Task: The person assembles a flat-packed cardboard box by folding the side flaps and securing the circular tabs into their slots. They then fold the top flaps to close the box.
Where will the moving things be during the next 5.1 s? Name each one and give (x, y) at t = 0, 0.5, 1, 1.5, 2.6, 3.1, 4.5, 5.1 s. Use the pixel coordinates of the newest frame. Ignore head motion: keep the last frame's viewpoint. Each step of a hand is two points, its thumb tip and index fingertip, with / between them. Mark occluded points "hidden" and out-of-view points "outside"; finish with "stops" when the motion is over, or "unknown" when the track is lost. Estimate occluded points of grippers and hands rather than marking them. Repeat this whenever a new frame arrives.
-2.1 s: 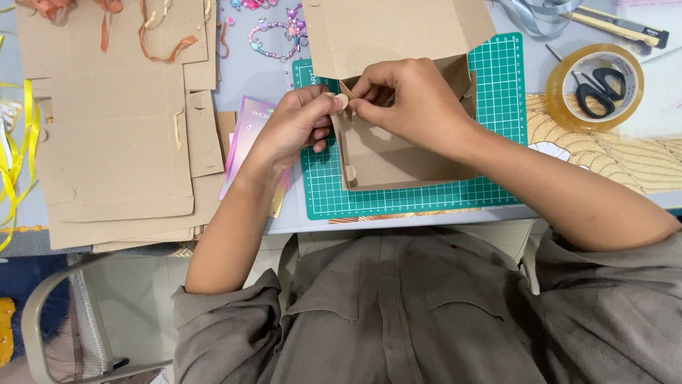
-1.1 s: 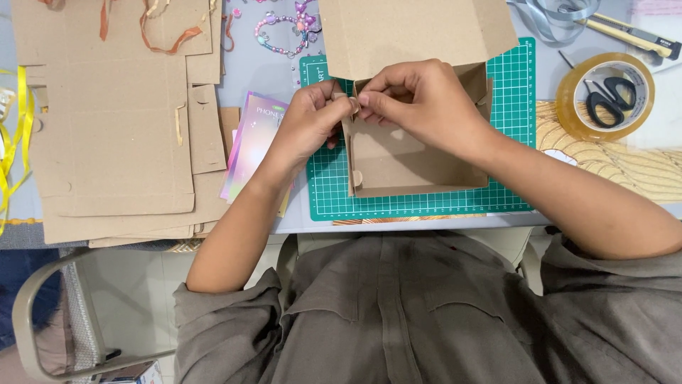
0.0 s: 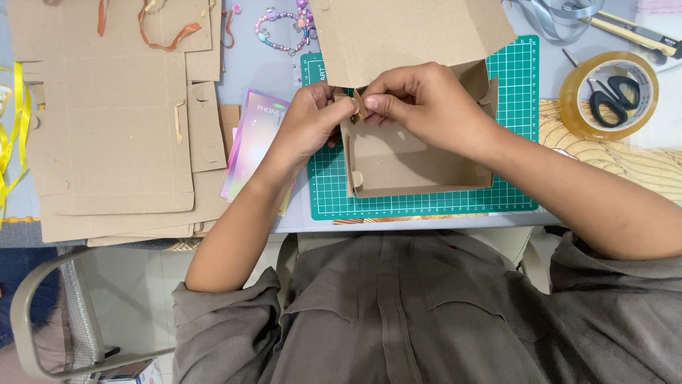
left hand: (353, 106)/(345, 116) (360, 102)/(341, 116) (367, 104)/(351, 121) (366, 101)/(347, 116) (356, 103)/(339, 119) (356, 110)/(336, 125) (363, 107)/(345, 120) (358, 97)/(339, 117)
right hand: (364, 103)/(356, 107) (362, 105)/(360, 109) (366, 106)/(367, 112) (369, 101)/(369, 107) (367, 104)/(371, 111) (364, 108)/(373, 116) (366, 104)/(368, 111) (375, 94)/(370, 102)

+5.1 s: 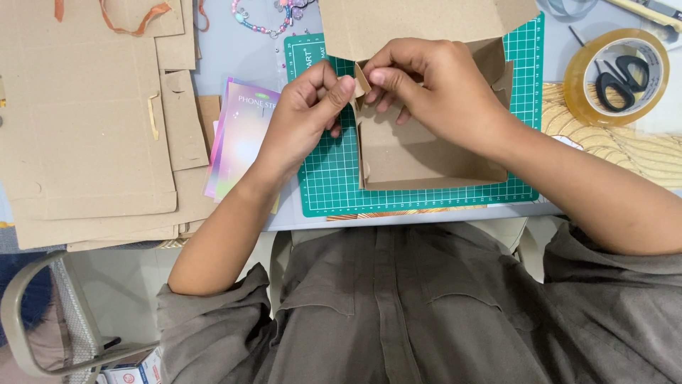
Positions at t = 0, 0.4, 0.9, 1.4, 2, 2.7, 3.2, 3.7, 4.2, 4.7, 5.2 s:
brown cardboard box with hinged lid: (430, 92) (430, 91) (424, 95) (426, 96) (429, 94) (425, 91) (419, 94) (414, 90) (429, 98) (393, 115) (394, 98)
left hand: (352, 80)/(332, 103) (350, 83)/(342, 100) (344, 93)/(340, 101) (344, 89)/(341, 100) (346, 96)/(333, 104) (361, 109)/(364, 91) (359, 118)/(356, 110) (348, 118)/(355, 112) (360, 120)/(311, 108) (303, 133)/(309, 72) (353, 110)/(297, 28)
right hand: (371, 77)/(365, 86) (363, 100)/(360, 84) (365, 100)/(355, 87) (360, 98)/(364, 87) (368, 84)/(370, 89) (371, 94)/(389, 105) (372, 92)/(393, 106) (376, 106)/(371, 112) (531, 26)/(524, 20) (451, 113)/(502, 69) (449, 118)/(499, 70)

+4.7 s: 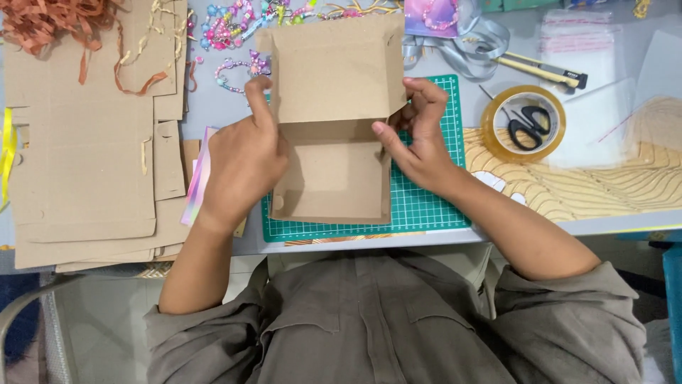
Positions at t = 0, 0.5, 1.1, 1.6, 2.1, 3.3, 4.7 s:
brown cardboard box with hinged lid: (334, 123) (331, 109) (322, 111) (322, 111) (320, 111) (316, 113) (317, 116)
left hand: (264, 138)/(268, 91) (300, 118)/(251, 55) (368, 108)/(366, 111) (365, 116)/(367, 118) (361, 114)/(369, 121) (370, 126)/(360, 132) (378, 133)/(360, 152)
right hand: (379, 122)/(407, 85) (381, 127)/(411, 89) (389, 121)/(383, 103) (383, 125)/(383, 106) (377, 128)/(381, 108) (382, 124)/(384, 110) (385, 103)/(374, 118)

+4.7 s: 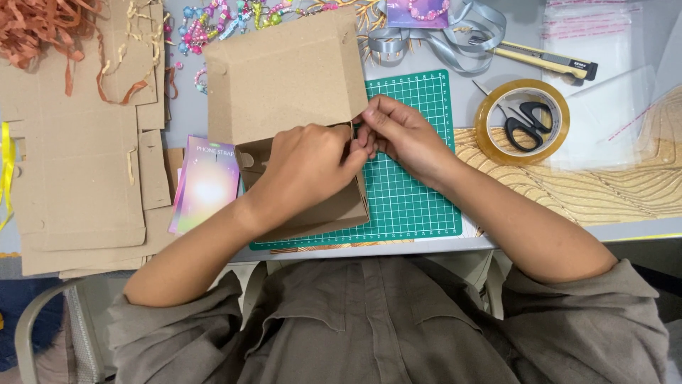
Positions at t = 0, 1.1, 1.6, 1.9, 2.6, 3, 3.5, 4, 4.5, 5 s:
brown cardboard box with hinged lid: (293, 126) (328, 108) (330, 132) (321, 139) (317, 161) (335, 165) (348, 159) (353, 154) stops
left hand: (356, 142)/(340, 161) (218, 52)/(210, 18) (248, 98)/(236, 66) (254, 108)/(232, 79) (223, 103)/(233, 110) (242, 119)/(251, 120) (262, 127)/(271, 118) (266, 121)/(267, 124) (261, 122)/(271, 124) (268, 123)/(269, 129)
right hand: (365, 108)/(355, 123) (397, 88)/(393, 64) (420, 67)/outside (302, 67)/(276, 36) (265, 64)/(242, 111) (276, 130)/(247, 105) (288, 133)/(300, 119) (298, 136)/(315, 117) (296, 134)/(314, 115) (301, 126)/(303, 112)

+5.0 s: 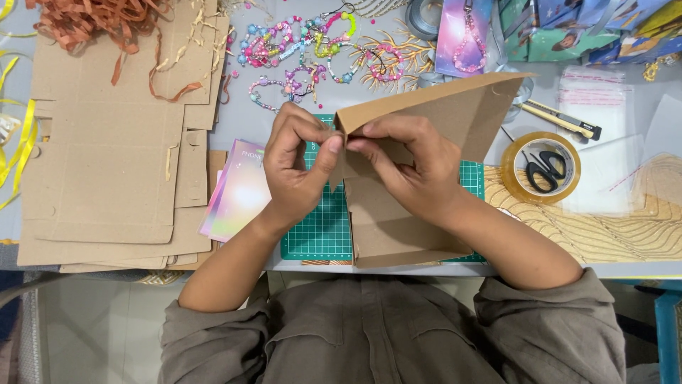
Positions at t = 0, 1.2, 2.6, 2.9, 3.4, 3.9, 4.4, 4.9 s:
brown cardboard box with hinged lid: (411, 171) (414, 175) (378, 164) (362, 170) (356, 178) stops
left hand: (334, 136)/(331, 142) (335, 131)/(320, 93) (437, 136)/(460, 122) (431, 98)/(457, 92) (425, 142)/(431, 133) (405, 130)/(400, 114) (407, 126)/(397, 107) (406, 122)/(397, 116)
right hand: (363, 143)/(375, 131) (346, 142)/(343, 132) (471, 99)/(464, 76) (462, 111)/(461, 66) (438, 119)/(445, 114) (435, 110)/(436, 112) (427, 117)/(428, 114) (420, 123)/(426, 121)

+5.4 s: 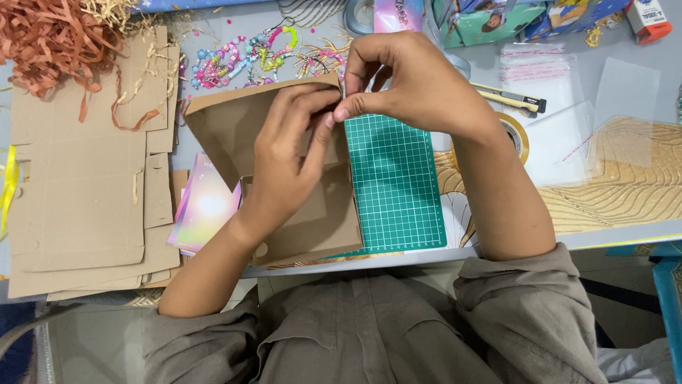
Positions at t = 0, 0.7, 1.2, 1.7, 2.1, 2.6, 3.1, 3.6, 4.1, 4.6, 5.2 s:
brown cardboard box with hinged lid: (290, 169) (298, 166) (361, 141) (362, 156) (369, 105) (341, 98) (339, 100) (335, 101) (343, 115) (336, 123) (341, 130)
left hand: (329, 115)/(340, 103) (201, 108)/(202, 106) (288, 107)/(275, 87) (286, 123)/(278, 95) (339, 79)/(334, 56) (412, 66)/(400, 65) (407, 75)/(391, 85) (304, 94)/(307, 70) (276, 109)/(268, 67) (273, 122)/(280, 109) (294, 166)/(290, 125)
right hand: (331, 119)/(351, 98) (329, 81)/(344, 88) (424, 41)/(414, 43) (436, 64)/(439, 53) (432, 64)/(459, 31) (395, 87)/(433, 34) (400, 85)/(425, 49) (395, 86)/(423, 30) (426, 75)/(431, 31) (397, 131)/(381, 127) (394, 135)/(379, 136)

